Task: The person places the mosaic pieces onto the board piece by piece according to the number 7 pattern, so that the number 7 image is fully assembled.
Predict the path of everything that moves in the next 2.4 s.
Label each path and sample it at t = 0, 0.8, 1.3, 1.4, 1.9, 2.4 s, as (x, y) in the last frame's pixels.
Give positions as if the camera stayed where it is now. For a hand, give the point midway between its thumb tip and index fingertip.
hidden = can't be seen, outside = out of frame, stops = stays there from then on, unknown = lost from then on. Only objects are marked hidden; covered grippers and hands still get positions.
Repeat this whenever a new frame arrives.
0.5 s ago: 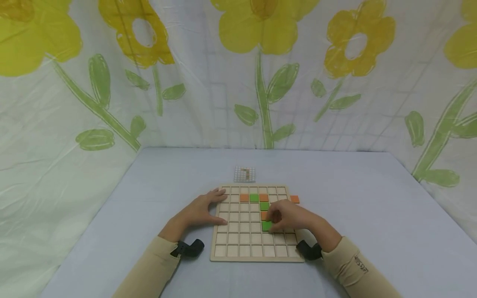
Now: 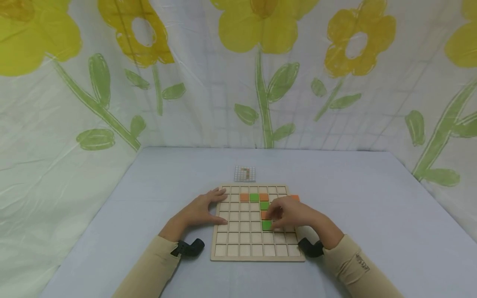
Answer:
orange square mosaic tile: (294, 198) (294, 198) (295, 199) (295, 199) (292, 202) (279, 221)
right hand: (266, 223) (290, 197) (294, 200) (294, 200) (290, 204) (278, 223)

